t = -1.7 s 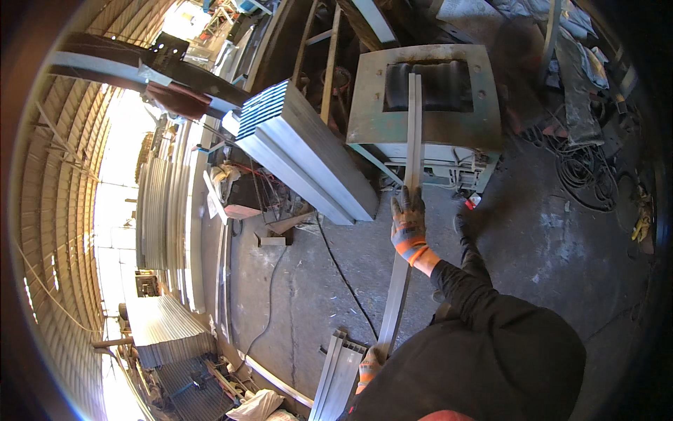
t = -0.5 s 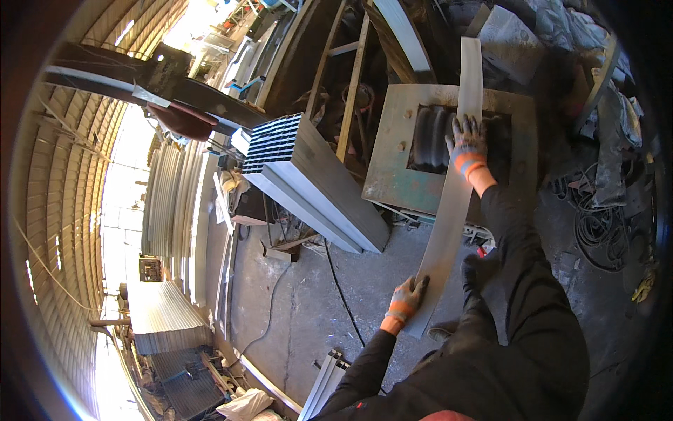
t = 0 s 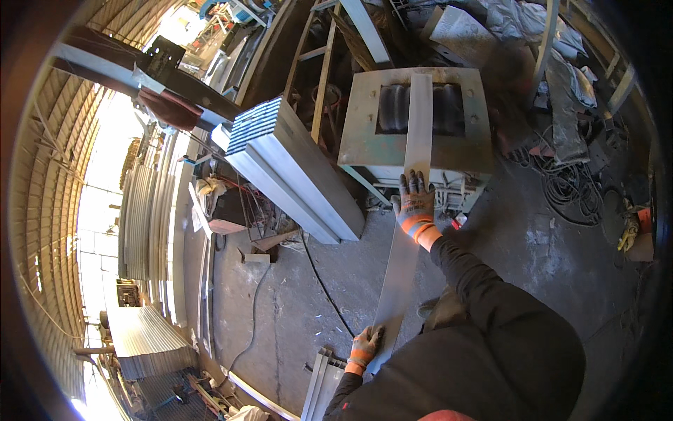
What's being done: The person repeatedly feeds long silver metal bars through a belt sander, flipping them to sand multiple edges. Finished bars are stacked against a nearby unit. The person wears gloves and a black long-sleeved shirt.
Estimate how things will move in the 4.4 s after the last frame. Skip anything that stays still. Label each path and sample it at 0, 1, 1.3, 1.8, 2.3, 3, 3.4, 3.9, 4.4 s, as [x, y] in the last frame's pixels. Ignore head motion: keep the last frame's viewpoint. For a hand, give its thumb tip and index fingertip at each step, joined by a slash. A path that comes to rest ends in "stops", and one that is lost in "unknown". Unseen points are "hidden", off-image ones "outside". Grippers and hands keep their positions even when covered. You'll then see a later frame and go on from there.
pair of long silver metal bars: [409, 221] [368, 281] [369, 294] [362, 304] [367, 305] [367, 294] [382, 279] [379, 279] [375, 276]
left hand: [381, 329]/[379, 327] [356, 380]/[356, 378] [357, 373]/[366, 372] [367, 387]/[377, 385] [359, 394]/[368, 391] [377, 400]/[360, 383] [389, 392]/[369, 383] [388, 397]/[368, 392] [384, 390]/[363, 388]
right hand: [395, 198]/[405, 175] [363, 291]/[375, 271] [379, 294]/[373, 294] [367, 307]/[362, 309] [372, 299]/[367, 289] [376, 283]/[375, 270] [374, 268]/[382, 251] [372, 265]/[381, 251] [367, 258]/[381, 241]

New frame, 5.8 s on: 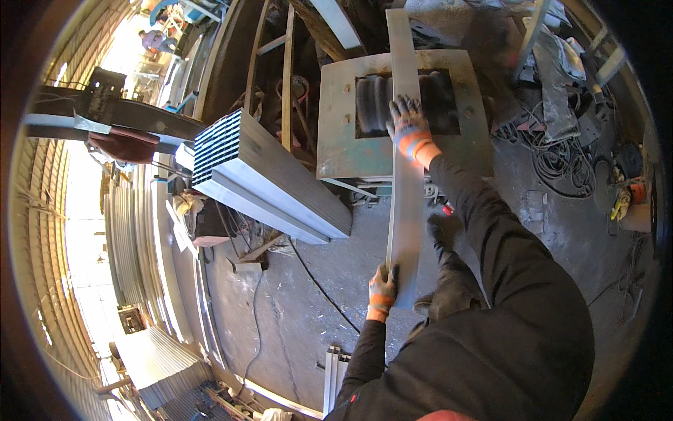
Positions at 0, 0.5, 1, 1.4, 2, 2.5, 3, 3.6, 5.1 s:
pair of long silver metal bars: [408, 168] [409, 271] [406, 250] [412, 172] [410, 172] [403, 297] [379, 367] [267, 394] [411, 154]
left hand: [394, 266]/[390, 264] [390, 367]/[388, 361] [390, 365]/[377, 356] [403, 286]/[390, 282] [406, 258]/[398, 262] [393, 369]/[385, 362] [369, 412]/[359, 406] [330, 411]/[303, 411] [398, 252]/[398, 261]
right hand: [389, 123]/[394, 103] [391, 268]/[393, 254] [401, 239]/[411, 205] [399, 138]/[399, 116] [404, 131]/[389, 114] [383, 260]/[382, 240] [389, 348]/[366, 335] [233, 364]/[204, 328] [391, 93]/[398, 75]

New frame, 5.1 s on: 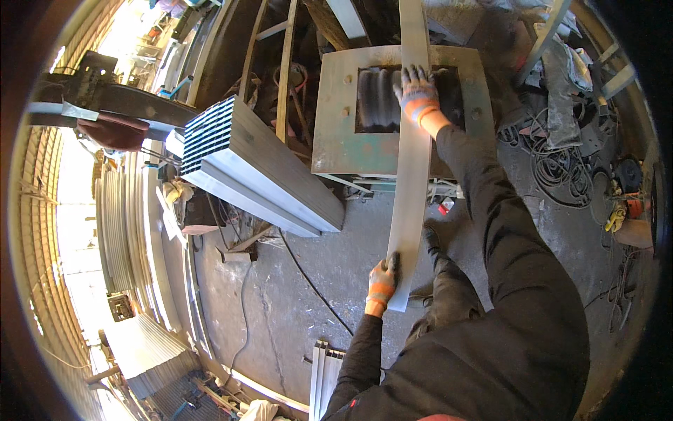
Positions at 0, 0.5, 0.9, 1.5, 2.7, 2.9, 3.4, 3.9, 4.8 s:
pair of long silver metal bars: [414, 153] [401, 241] [391, 263] [415, 184] [395, 273] [384, 295] [336, 294] [240, 276] [259, 188]
left hand: [394, 255]/[393, 264] [375, 347]/[374, 348] [363, 369]/[362, 370] [396, 287]/[392, 281] [371, 363]/[368, 355] [359, 378]/[354, 376] [333, 376]/[319, 368] [228, 299]/[221, 283] [181, 212]/[182, 206]
right hand: [397, 86]/[405, 69] [384, 205]/[397, 178] [391, 259]/[410, 234] [397, 135]/[416, 106] [375, 276]/[392, 247] [382, 284]/[396, 257] [340, 287]/[333, 277] [285, 296]/[280, 275] [262, 208]/[270, 199]

